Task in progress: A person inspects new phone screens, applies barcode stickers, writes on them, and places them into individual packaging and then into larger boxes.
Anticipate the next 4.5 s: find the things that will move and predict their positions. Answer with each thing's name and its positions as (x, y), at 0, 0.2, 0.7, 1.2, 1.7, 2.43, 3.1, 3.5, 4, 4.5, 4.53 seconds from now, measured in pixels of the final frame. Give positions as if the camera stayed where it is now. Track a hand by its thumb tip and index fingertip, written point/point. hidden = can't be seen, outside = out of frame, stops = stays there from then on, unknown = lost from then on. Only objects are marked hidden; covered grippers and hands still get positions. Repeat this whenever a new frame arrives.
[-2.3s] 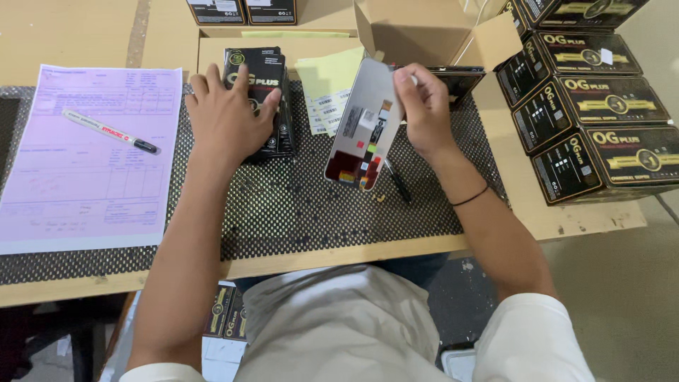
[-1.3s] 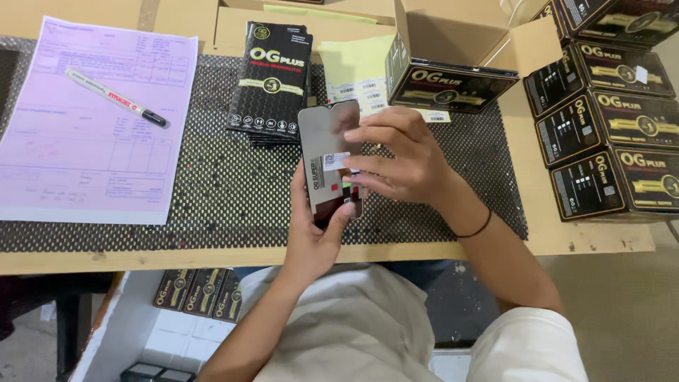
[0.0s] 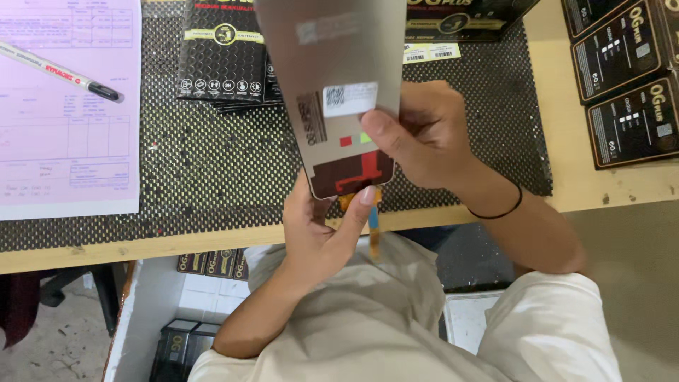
phone screen with orange flex cable: (334, 85) (361, 79) (370, 69) (359, 54) (427, 12) (408, 35) (405, 42) (353, 93) (345, 108) (300, 111) (304, 110)
left hand: (369, 192)/(350, 153) (377, 200)/(371, 218) (354, 198)/(336, 235) (381, 188)/(381, 181) (373, 207)/(373, 180) (396, 246)/(396, 232) (423, 276)/(411, 222) (378, 174)/(397, 173) (355, 185)/(379, 147) (255, 166)/(251, 151) (260, 165)/(256, 148)
right hand: (370, 117)/(402, 143) (395, 91)/(399, 128) (398, 94)/(403, 129) (378, 86)/(373, 109) (451, 27)/(443, 84) (435, 13)/(448, 65) (420, 23)/(436, 75) (367, 82)/(377, 119) (362, 92)/(394, 131) (372, 51)/(369, 47) (374, 51)/(371, 45)

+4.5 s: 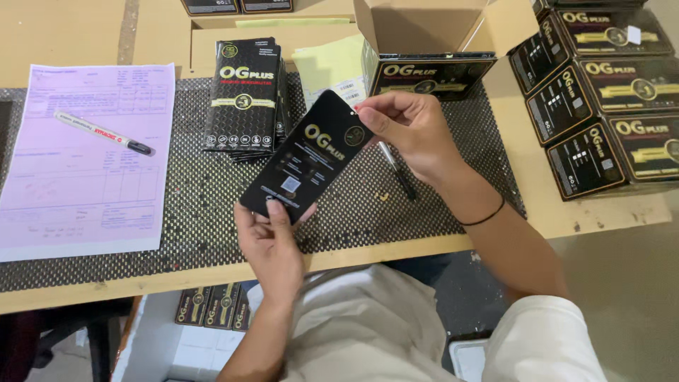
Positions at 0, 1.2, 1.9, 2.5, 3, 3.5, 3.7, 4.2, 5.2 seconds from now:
phone screen with orange flex cable: (308, 157) (284, 159) (312, 179) (363, 189) (367, 201) (337, 230) (343, 211) (322, 169) (324, 169)
clear printed protective film: (308, 157) (385, 189) (398, 206) (363, 177) (351, 183) (324, 211) (337, 204) (334, 183) (328, 169)
left hand: (271, 201)/(267, 188) (324, 224)/(297, 213) (340, 243)/(310, 224) (331, 225)/(335, 211) (297, 210)/(323, 202) (262, 218)/(290, 214) (280, 218)/(307, 214) (307, 229)/(298, 189) (320, 220)/(303, 185)
right hand: (361, 112)/(359, 108) (425, 125)/(418, 123) (435, 158)/(430, 154) (380, 109)/(387, 117) (393, 113)/(399, 126) (375, 171)/(384, 167) (378, 154)/(386, 153) (391, 142)/(396, 138) (389, 90)/(390, 93)

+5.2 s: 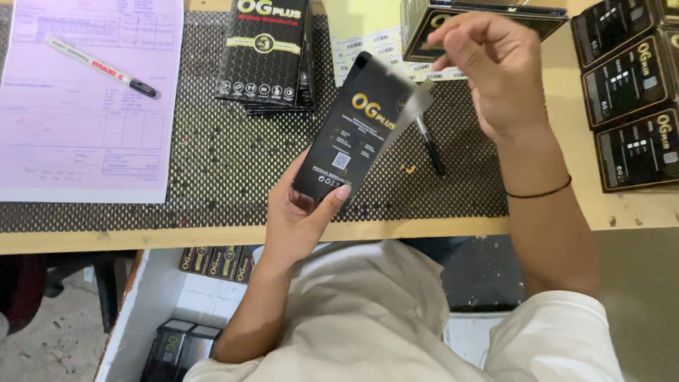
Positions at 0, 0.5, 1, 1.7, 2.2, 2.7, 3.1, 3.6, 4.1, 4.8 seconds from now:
phone screen with orange flex cable: (353, 129) (332, 116) (342, 126) (362, 152) (373, 156) (372, 109) (370, 105) (359, 107) (409, 61) (392, 68)
clear printed protective film: (359, 129) (331, 116) (342, 126) (362, 152) hidden hidden hidden hidden hidden hidden
left hand: (345, 188)/(327, 146) (312, 169)/(292, 128) (319, 176)/(301, 133) (322, 192)/(320, 150) (340, 187)/(350, 170) (388, 217)/(385, 218) (356, 210)/(388, 210) (379, 212)/(380, 206) (378, 226)/(372, 194) (412, 275)/(405, 249)
right hand: (448, 37)/(445, 43) (352, 174)/(330, 174) (379, 118)/(363, 116) (409, 111)/(410, 102) (384, 116)/(379, 104) (382, 143)/(383, 138) (382, 134)/(372, 120) (373, 132)/(367, 129) (418, 75)/(408, 75) (400, 79)/(384, 74)

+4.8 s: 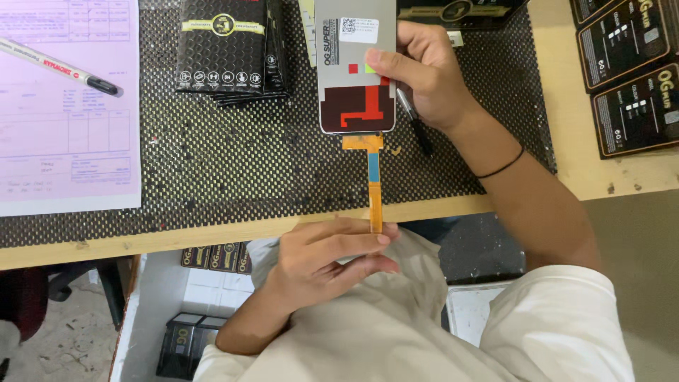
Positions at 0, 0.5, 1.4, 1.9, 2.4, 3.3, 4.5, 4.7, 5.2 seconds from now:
phone screen with orange flex cable: (356, 42) (333, 72) (257, 137) (265, 139) (267, 146) (265, 149) (264, 151) (261, 148) (283, 149)
yellow barcode sticker sheet: (308, 30) (308, 30) outside (331, 16) (329, 9) outside (319, 0) (326, 26) (326, 26)
white barcode sticker: hidden hidden hidden hidden hidden hidden (346, 57) (309, 70) (270, 147)
left hand: (394, 267)/(384, 241) (271, 257)/(232, 195) (273, 177)/(260, 157) (283, 182)/(267, 161) (286, 189)/(272, 172) (283, 191)/(272, 172) (284, 193)/(270, 176) (287, 192)/(264, 170) (314, 189)/(287, 172)
right hand: (370, 53)/(353, 49) (351, 102)/(344, 99) (341, 70)/(337, 47) (337, 77)/(339, 56) (326, 61)/(348, 31) (338, 41)/(354, 24) (329, 64)/(334, 57) (308, 67)/(333, 65) (269, 144)/(291, 133)

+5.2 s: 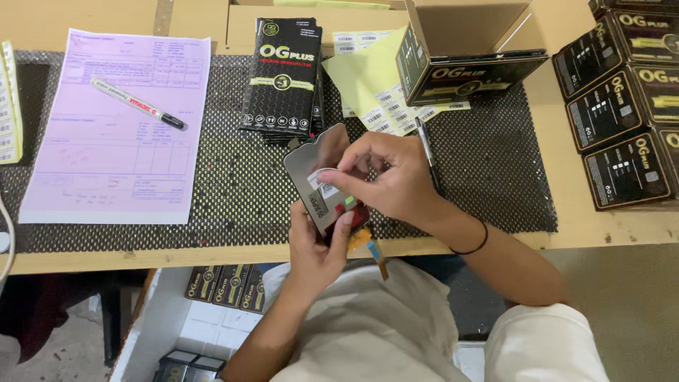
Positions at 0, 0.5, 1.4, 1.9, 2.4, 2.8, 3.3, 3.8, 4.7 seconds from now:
phone screen with orange flex cable: (327, 183) (338, 187) (323, 208) (326, 210) (330, 212) (330, 211) (331, 211) (328, 211) (327, 205)
white barcode sticker: (324, 178) (337, 175) (317, 195) (324, 202) (328, 205) (328, 203) (328, 204) (326, 204) (323, 187)
black and clear pen: (428, 154) (428, 154) (465, 230) (392, 230) (388, 232) (388, 233) (390, 235) (392, 237) (444, 162)
left hand: (350, 218)/(328, 202) (355, 219)/(335, 202) (326, 224)/(315, 197) (328, 225)/(319, 216) (330, 229)/(322, 216) (333, 229)/(325, 217) (331, 227)/(325, 220) (330, 226)/(321, 220) (326, 212)/(323, 190)
right hand: (323, 176)/(341, 169) (317, 192)/(357, 120) (427, 212)/(443, 216) (342, 195)/(364, 218) (348, 188)/(362, 219) (348, 187)/(362, 220) (351, 186)/(361, 219) (353, 187)/(364, 220) (392, 174)/(418, 185)

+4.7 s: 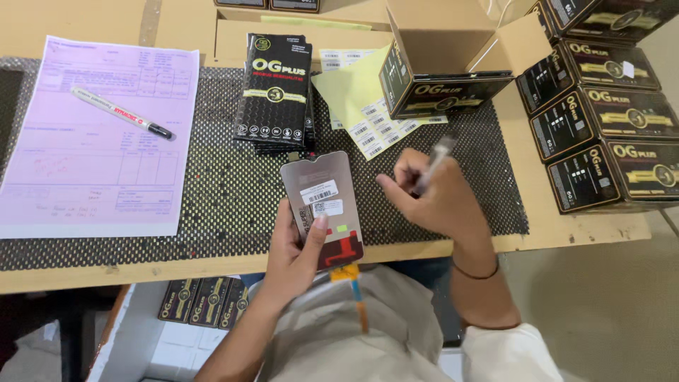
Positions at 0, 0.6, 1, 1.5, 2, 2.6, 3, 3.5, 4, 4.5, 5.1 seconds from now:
phone screen with orange flex cable: (323, 210) (395, 104) (434, 72) (488, 43) hidden hidden hidden hidden hidden hidden hidden
white barcode sticker: (319, 192) (408, 85) (458, 52) (523, 31) hidden hidden hidden hidden hidden hidden hidden
black and clear pen: (433, 168) (406, 171) stops
black OG Plus sleeve: (275, 90) (275, 90) (289, 76) (385, 106) (374, 92) (412, 100) (437, 87) (526, 59) hidden hidden hidden
black OG Plus sleeve: hidden hidden hidden (290, 79) (290, 79) (290, 79) (290, 79) (290, 79) (280, 81) (358, 93) (365, 109)
left hand: (322, 216)/(318, 195) (396, 112)/(383, 106) (321, 87)/(260, 36) (386, 145)/(392, 69) (374, 125)/(386, 58) (367, 102)/(367, 78) (382, 104)/(377, 92) (383, 109)/(371, 73) (277, 66)/(239, 68) (345, 98)/(336, 62) (366, 139)/(384, 70)
right hand: (384, 180)/(408, 190) (420, 87)/(429, 42) (475, 58)/(496, 30) (530, 48)/(557, 23) (410, 103)/(406, 72) (450, 88)/(491, 47) (409, 120)/(442, 117) (509, 66)/(531, 55) (475, 66)/(448, 68) (430, 91)/(433, 53) (428, 90)/(415, 86)

